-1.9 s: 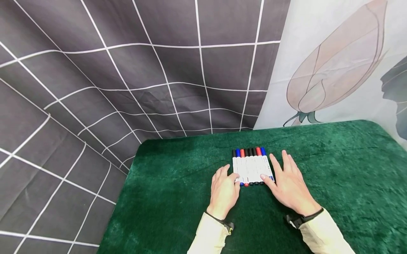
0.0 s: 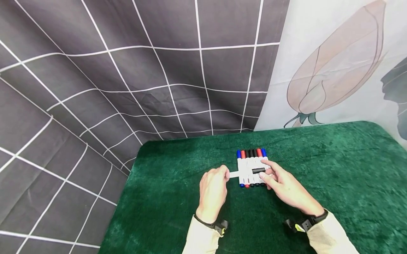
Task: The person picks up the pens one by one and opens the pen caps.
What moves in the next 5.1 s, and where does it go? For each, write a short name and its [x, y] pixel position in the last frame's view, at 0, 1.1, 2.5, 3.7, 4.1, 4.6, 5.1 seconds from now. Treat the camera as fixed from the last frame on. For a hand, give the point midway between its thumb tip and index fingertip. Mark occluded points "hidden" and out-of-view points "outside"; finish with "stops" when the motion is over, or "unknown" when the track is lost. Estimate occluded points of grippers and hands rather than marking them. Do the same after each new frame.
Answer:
white marker with black end: [235, 174] [244, 181] [246, 183] stops
black marker cap: [258, 170] [254, 181] stops
left hand: [229, 178] [251, 181] [252, 185] [252, 187] [251, 189] stops
right hand: [264, 168] [260, 184] [258, 183] stops

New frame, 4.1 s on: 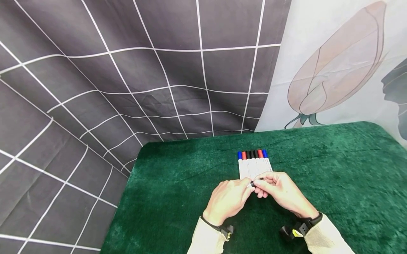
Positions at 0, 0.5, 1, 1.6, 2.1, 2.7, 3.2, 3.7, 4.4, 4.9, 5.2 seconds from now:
white marker with black end: [249, 185] [249, 186] [248, 186] [247, 186] [247, 186] [246, 184] [245, 180] [242, 179] [230, 171] [221, 165] [214, 168]
black marker cap: [253, 183] [254, 184] [253, 184] [255, 183] [255, 182] [255, 180] [257, 175] [266, 168] [273, 162] [278, 162] [283, 161]
left hand: [253, 190] [253, 191] [252, 192] [252, 192] [251, 193] [250, 190] [250, 186] [245, 184] [234, 173] [226, 163] [218, 165]
right hand: [257, 185] [258, 185] [257, 185] [256, 184] [256, 185] [255, 184] [258, 177] [265, 165] [277, 164] [283, 164] [290, 162]

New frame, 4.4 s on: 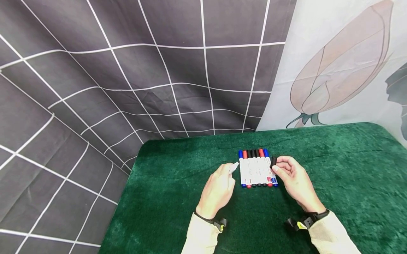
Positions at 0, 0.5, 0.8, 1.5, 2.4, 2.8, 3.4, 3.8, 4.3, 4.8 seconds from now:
white marker with black end: [231, 169] [222, 163] [215, 166] [208, 169] [207, 171] [207, 172] [206, 172] [207, 172] [207, 172] [205, 177]
black marker cap: [274, 162] [279, 161] [285, 161] [294, 162] [297, 165] stops
left hand: [235, 172] [227, 162] [219, 164] [212, 174] [212, 175] [211, 177] [211, 177] [212, 177] [213, 175] [229, 172]
right hand: [278, 163] [284, 163] [291, 162] [301, 163] [303, 171] [303, 172] [302, 172] [302, 172] [302, 171] [300, 167]

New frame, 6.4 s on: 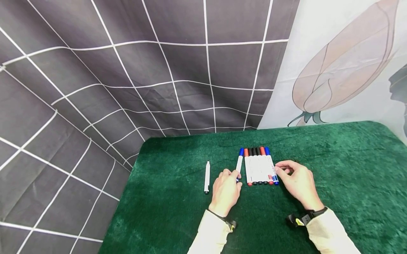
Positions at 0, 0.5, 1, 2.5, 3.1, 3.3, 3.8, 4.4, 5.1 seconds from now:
white marker with blue end: [238, 168] [235, 169] [230, 165] [244, 175] [248, 181] stops
blue marker cap: [242, 152] [241, 153] [242, 155] [263, 176] [259, 181] stops
left hand: [243, 181] [233, 179] [227, 171] [244, 176] [253, 180] [254, 182] stops
right hand: [280, 167] [272, 171] [271, 168] [263, 178] [260, 181] stops

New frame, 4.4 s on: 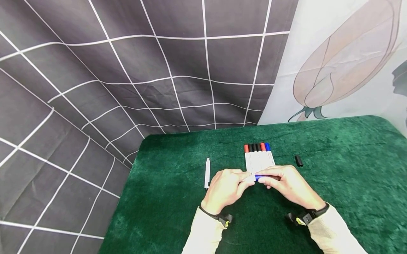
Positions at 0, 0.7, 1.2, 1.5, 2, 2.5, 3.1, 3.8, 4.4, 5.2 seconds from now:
white marker with blue end: [250, 178] [249, 178] [248, 178] [248, 178] [247, 180] [247, 180] [240, 176] stops
blue marker cap: [261, 177] [259, 178] [259, 178] [259, 178] [258, 179] [258, 180] [265, 175] [267, 174] [264, 167] [265, 171]
left hand: [257, 180] [256, 180] [256, 182] [256, 183] [254, 184] [251, 187] [243, 184] [242, 184] [240, 185] [238, 186]
right hand: [261, 178] [261, 179] [261, 179] [261, 180] [260, 181] [260, 182] [267, 177] [272, 176] [268, 169] [271, 170]

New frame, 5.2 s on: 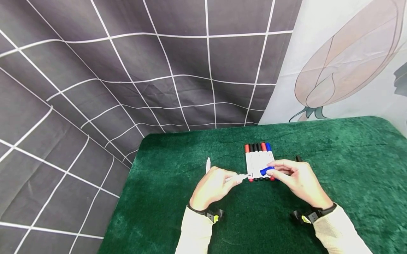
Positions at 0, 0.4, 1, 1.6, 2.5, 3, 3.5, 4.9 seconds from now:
white marker with blue end: [240, 176] [238, 177] [223, 162] [207, 159] [201, 164] [203, 165] [205, 166] [205, 174]
blue marker cap: [266, 171] [269, 169] [274, 162] [296, 153] [305, 155] [303, 157] [302, 158] hidden
left hand: [239, 186] [239, 185] [227, 163] [209, 159] [203, 166] [205, 169] [206, 170] [240, 168]
right hand: [272, 170] [273, 166] [276, 160] [301, 155] [312, 158] [311, 160] [310, 161] [309, 157]

